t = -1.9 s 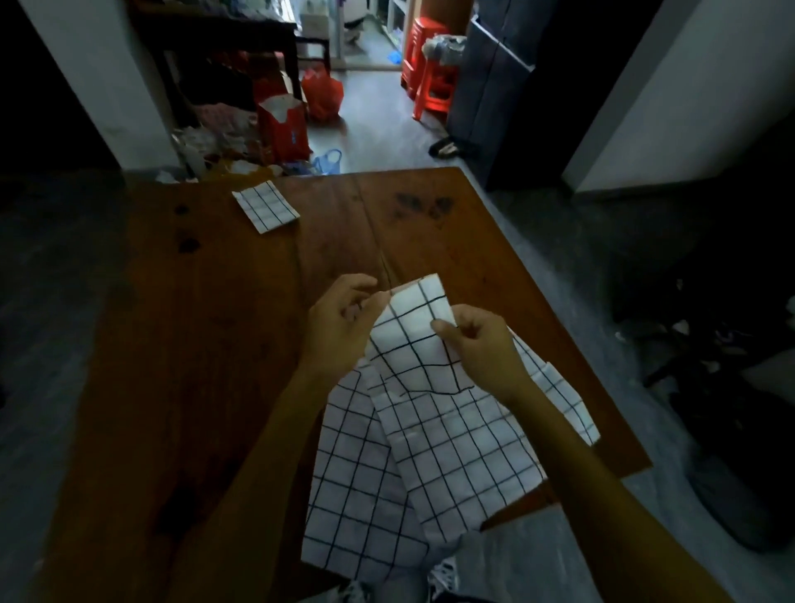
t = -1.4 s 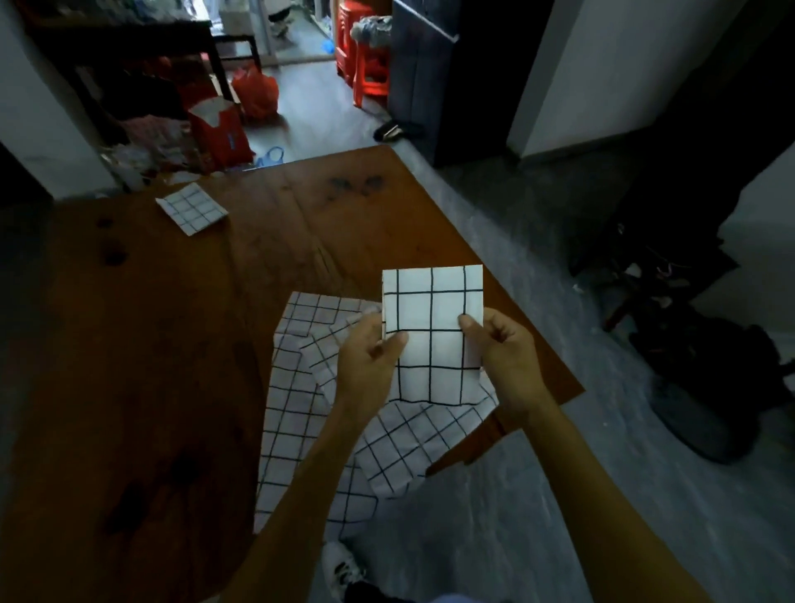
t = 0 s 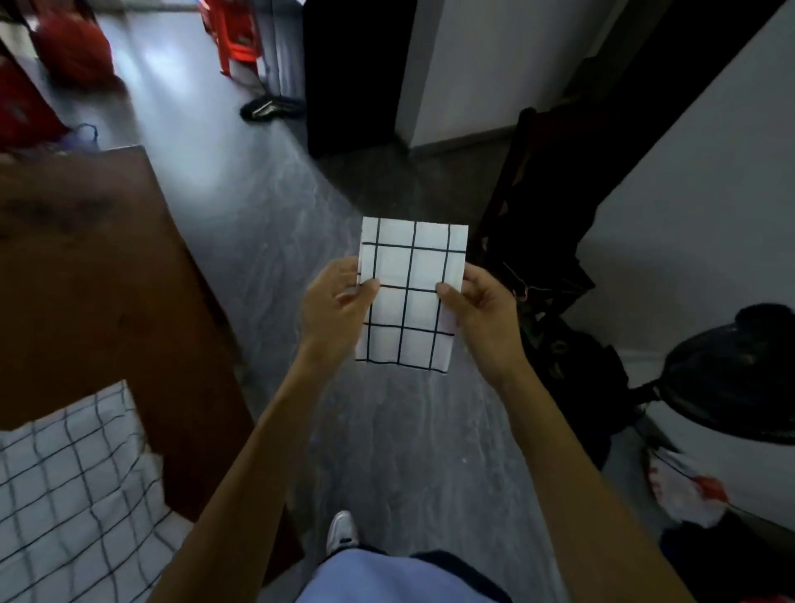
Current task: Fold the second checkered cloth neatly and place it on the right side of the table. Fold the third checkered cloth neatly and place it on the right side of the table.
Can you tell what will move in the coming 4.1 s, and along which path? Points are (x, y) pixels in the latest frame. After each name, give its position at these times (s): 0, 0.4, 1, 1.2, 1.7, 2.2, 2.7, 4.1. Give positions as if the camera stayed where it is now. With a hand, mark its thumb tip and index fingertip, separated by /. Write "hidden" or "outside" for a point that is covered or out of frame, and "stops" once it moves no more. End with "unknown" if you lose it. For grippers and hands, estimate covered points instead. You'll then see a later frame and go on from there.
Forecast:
white checkered cloth: (410, 293) (342, 188) (290, 70) (248, 61) outside outside outside outside
left hand: (375, 278)/(376, 267) (315, 183)/(308, 175) (266, 68)/(249, 64) (226, 57)/(207, 51) outside outside outside outside
right hand: (439, 284)/(441, 265) (366, 172)/(365, 162) (305, 54)/(298, 38) (261, 44)/(250, 36) outside outside outside outside

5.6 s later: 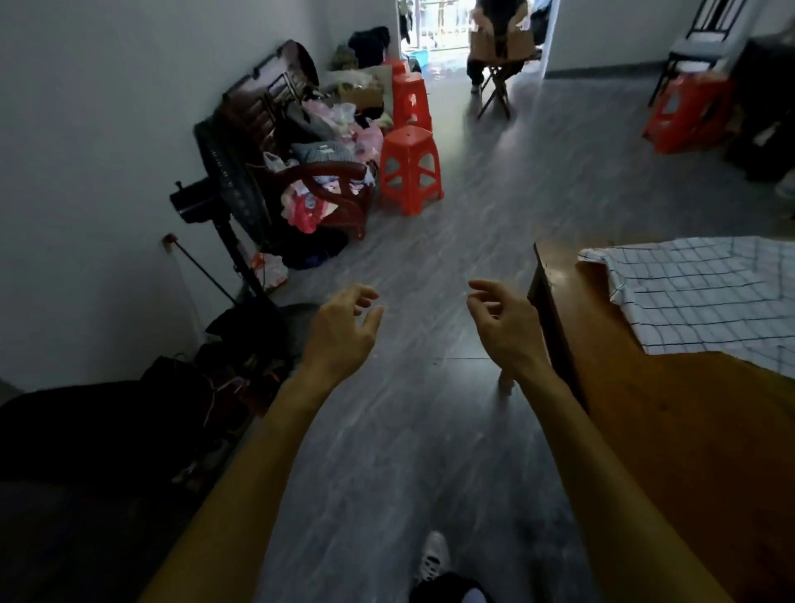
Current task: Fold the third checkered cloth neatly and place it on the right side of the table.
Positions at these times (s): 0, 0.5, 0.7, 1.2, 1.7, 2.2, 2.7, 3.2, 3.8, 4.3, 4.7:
white checkered cloth: (702, 296) (702, 296) (702, 296) (702, 296) (702, 296) (702, 296) (702, 296) (673, 289) (671, 294) (710, 265) (745, 241)
left hand: (381, 305)/(376, 297) (395, 191)/(393, 188) (398, 165)/(398, 163) (450, 131)/(452, 131) (564, 106)/(568, 106) (655, 128)/(660, 131) (687, 167)/(692, 172) (669, 237)/(681, 246) (675, 243)/(677, 245) (744, 209)/(742, 217) outside
right hand: (469, 293)/(469, 278) (459, 195)/(463, 188) (452, 170)/(456, 166) (492, 137)/(498, 136) (606, 120)/(613, 119) (678, 145)/(686, 146) (670, 185)/(682, 188) (659, 241)/(673, 252) (652, 241)/(668, 257) (702, 215)/(716, 221) (727, 181)/(734, 186)

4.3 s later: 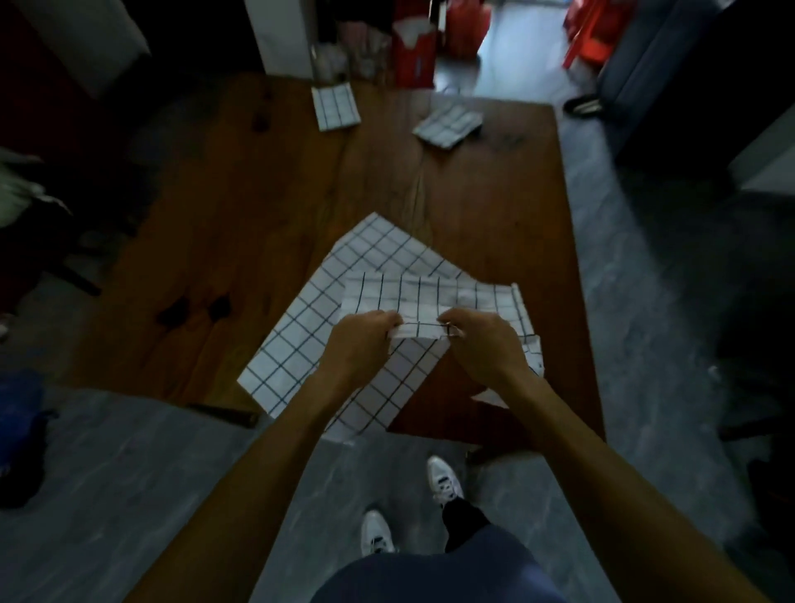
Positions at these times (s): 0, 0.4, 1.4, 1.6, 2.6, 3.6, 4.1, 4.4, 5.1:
white checkered cloth: (435, 305) (430, 278) (464, 257) (466, 252) (537, 236) (474, 287) (436, 318) stops
left hand: (392, 328)/(399, 320) (369, 231)/(377, 225) (478, 161)/(486, 160) (487, 149)/(484, 144) (513, 118)/(515, 85) (383, 301)/(388, 299) (359, 352)/(363, 351) (377, 295)/(377, 296) (385, 270)/(379, 264)
right hand: (455, 326)/(440, 316) (501, 266)/(487, 266) (449, 248)/(488, 221) (502, 253)/(509, 233) (615, 102)/(616, 120) (521, 343)/(512, 320) (485, 384)/(486, 376) (509, 325)/(498, 313) (491, 277)/(490, 257)

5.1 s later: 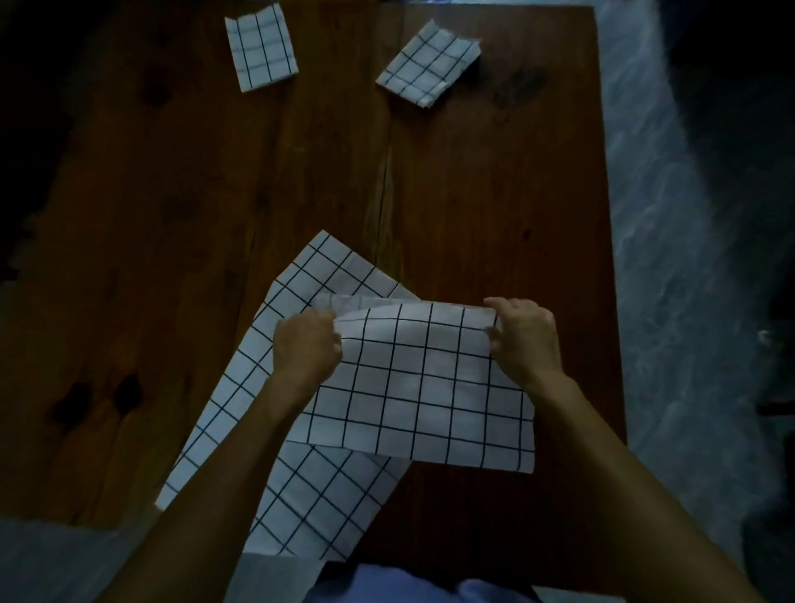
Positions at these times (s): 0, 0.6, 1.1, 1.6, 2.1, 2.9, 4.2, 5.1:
white checkered cloth: (416, 383) (414, 381) (414, 379) (411, 379) (411, 380) (412, 381) (416, 390) (378, 432)
left hand: (337, 329)/(330, 318) (387, 397)/(373, 357) (394, 409)/(385, 366) (389, 409)/(371, 365) (382, 407)/(364, 365) (364, 407)/(350, 364) (385, 438)/(382, 437) (327, 352)/(308, 305)
right hand: (488, 327)/(487, 295) (423, 411)/(439, 372) (413, 413)/(424, 371) (395, 407)/(400, 369) (382, 412)/(389, 374) (429, 411)/(439, 374) (422, 440)/(419, 429) (453, 397)/(403, 386)

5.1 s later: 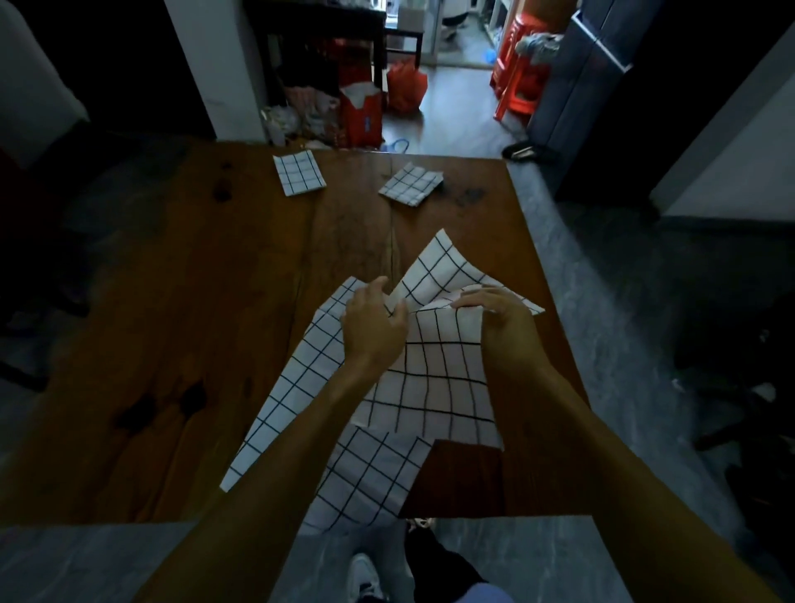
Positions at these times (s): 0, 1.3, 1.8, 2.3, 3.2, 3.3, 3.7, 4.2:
white checkered cloth: (435, 348) (461, 315) (453, 306) (450, 286) (462, 281) (455, 283) (448, 276) (449, 272)
left hand: (401, 298)/(383, 279) (443, 283)/(444, 284) (431, 274)/(434, 277) (400, 274)/(399, 278) (441, 276)/(432, 257) (453, 262)/(449, 261) (421, 239)/(414, 252) (416, 219)/(401, 243)
right hand: (480, 312)/(454, 302) (492, 271)/(474, 251) (458, 255)/(461, 252) (478, 229)/(478, 244) (471, 233)/(466, 232) (455, 241)/(449, 240) (486, 248)/(491, 254) (503, 245)/(512, 230)

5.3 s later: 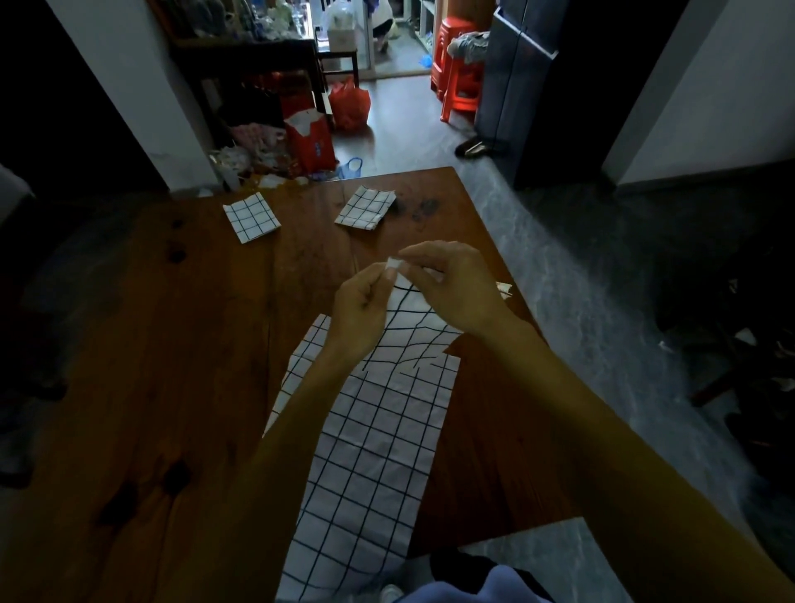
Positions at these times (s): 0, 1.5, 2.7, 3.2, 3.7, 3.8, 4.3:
white checkered cloth: (412, 321) (402, 313) (417, 300) (424, 314) (427, 308) (420, 306) (417, 313)
left hand: (392, 269)/(406, 284) (379, 288)/(386, 296) (392, 272)/(398, 270) (412, 273)/(412, 277) (396, 284)/(392, 272) (391, 281)/(387, 275) (381, 268)/(373, 298)
right hand: (400, 264)/(400, 257) (410, 256)/(404, 248) (438, 250)/(427, 248) (434, 269)/(429, 276) (448, 252)/(437, 261) (444, 255)/(440, 273) (450, 253)/(448, 285)

